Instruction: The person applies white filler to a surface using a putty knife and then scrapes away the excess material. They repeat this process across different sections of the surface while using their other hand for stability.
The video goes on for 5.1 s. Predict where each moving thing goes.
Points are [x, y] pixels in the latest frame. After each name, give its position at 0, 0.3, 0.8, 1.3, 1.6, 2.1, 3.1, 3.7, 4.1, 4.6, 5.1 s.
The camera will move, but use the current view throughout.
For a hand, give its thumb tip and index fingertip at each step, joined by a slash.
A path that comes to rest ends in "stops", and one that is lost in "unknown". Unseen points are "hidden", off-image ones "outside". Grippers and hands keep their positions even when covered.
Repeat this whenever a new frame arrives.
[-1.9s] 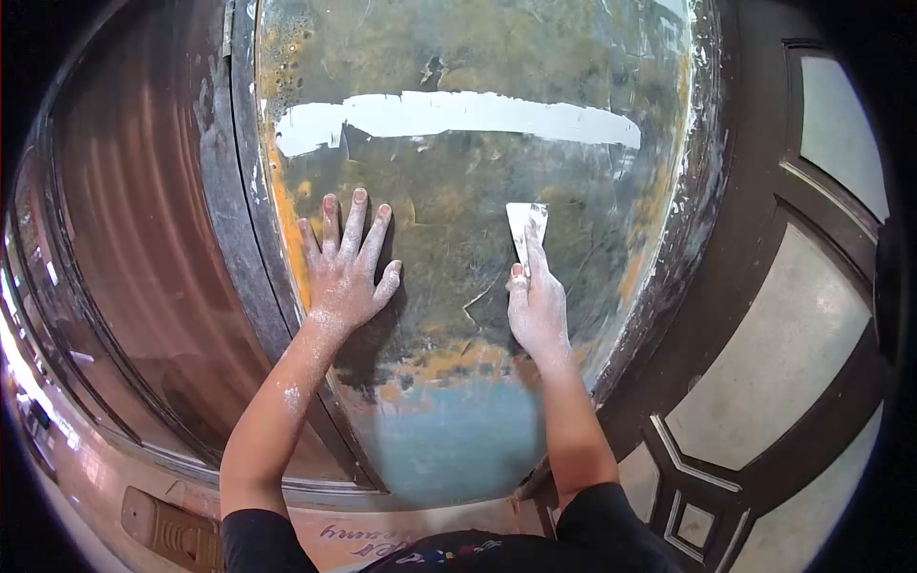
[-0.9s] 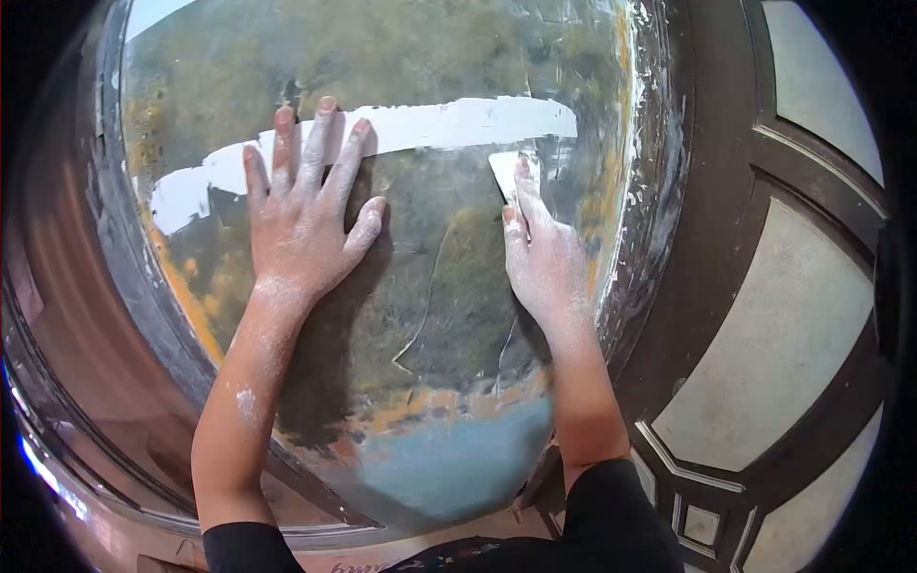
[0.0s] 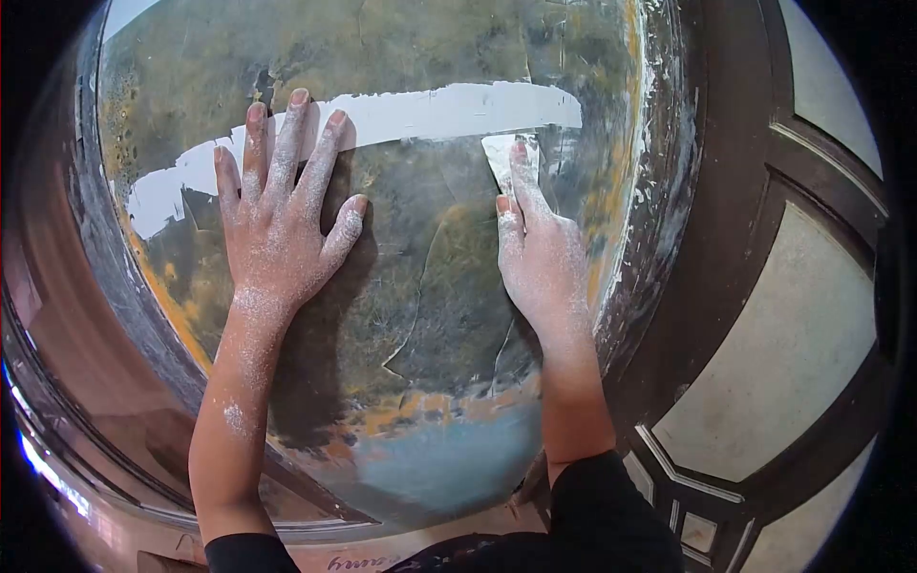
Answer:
metal putty knife: [509, 168] [516, 162] [526, 158] [542, 157] [545, 155] [550, 164] [526, 159] [500, 166] [483, 162] [462, 173] [433, 180]
right hand: [504, 210]/[524, 152] [515, 201]/[527, 148] [521, 198]/[540, 145] [540, 193]/[552, 143] [543, 192]/[554, 141] [549, 201]/[560, 150] [527, 197]/[531, 149] [499, 210]/[509, 147] [483, 204]/[491, 146] [462, 214]/[470, 155] [435, 222]/[440, 163]

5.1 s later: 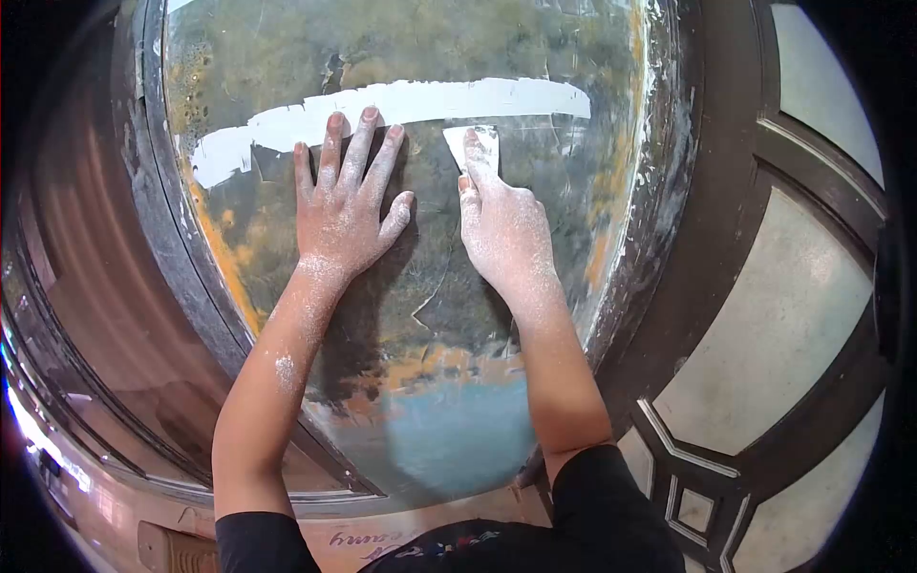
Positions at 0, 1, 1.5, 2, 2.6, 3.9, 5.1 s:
metal putty knife: [468, 153] [544, 138] [567, 155] [579, 147] [615, 114] [604, 99] [595, 79]
left hand: [401, 194]/[394, 127] [437, 167]/[435, 101] unknown
right hand: [469, 186]/[474, 140] [540, 174]/[549, 127] [562, 182]/[570, 140] [571, 177]/[585, 136] [627, 111]/[636, 118] [612, 89]/[632, 92] [601, 73]/[610, 64]

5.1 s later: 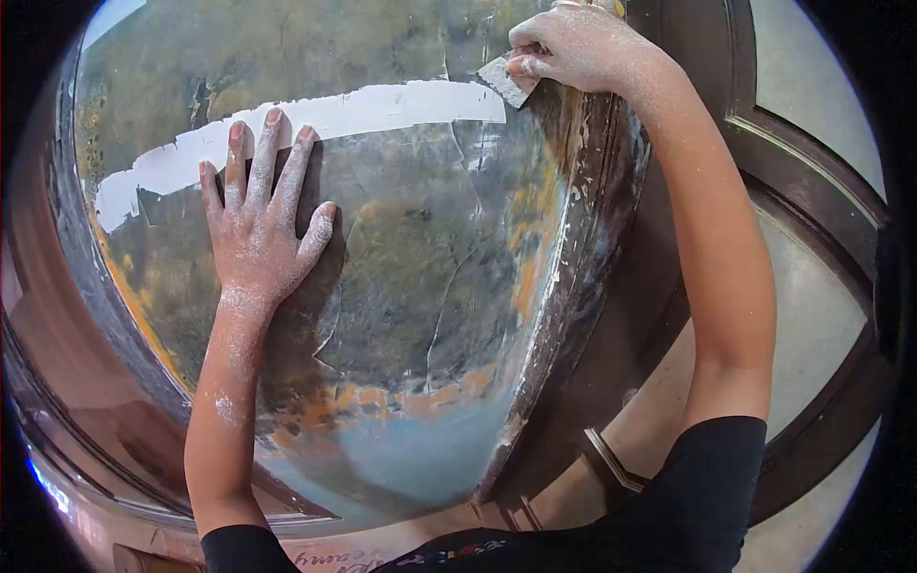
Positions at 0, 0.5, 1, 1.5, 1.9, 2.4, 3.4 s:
metal putty knife: [514, 74] [504, 73] [513, 77] [528, 90] [528, 85] [505, 67] [467, 54]
right hand: [520, 67]/[535, 55] [511, 60]/[526, 49] [525, 65]/[541, 59] [543, 82]/[554, 83] [540, 85]/[555, 84] [510, 62]/[522, 52] [471, 47]/[473, 35]

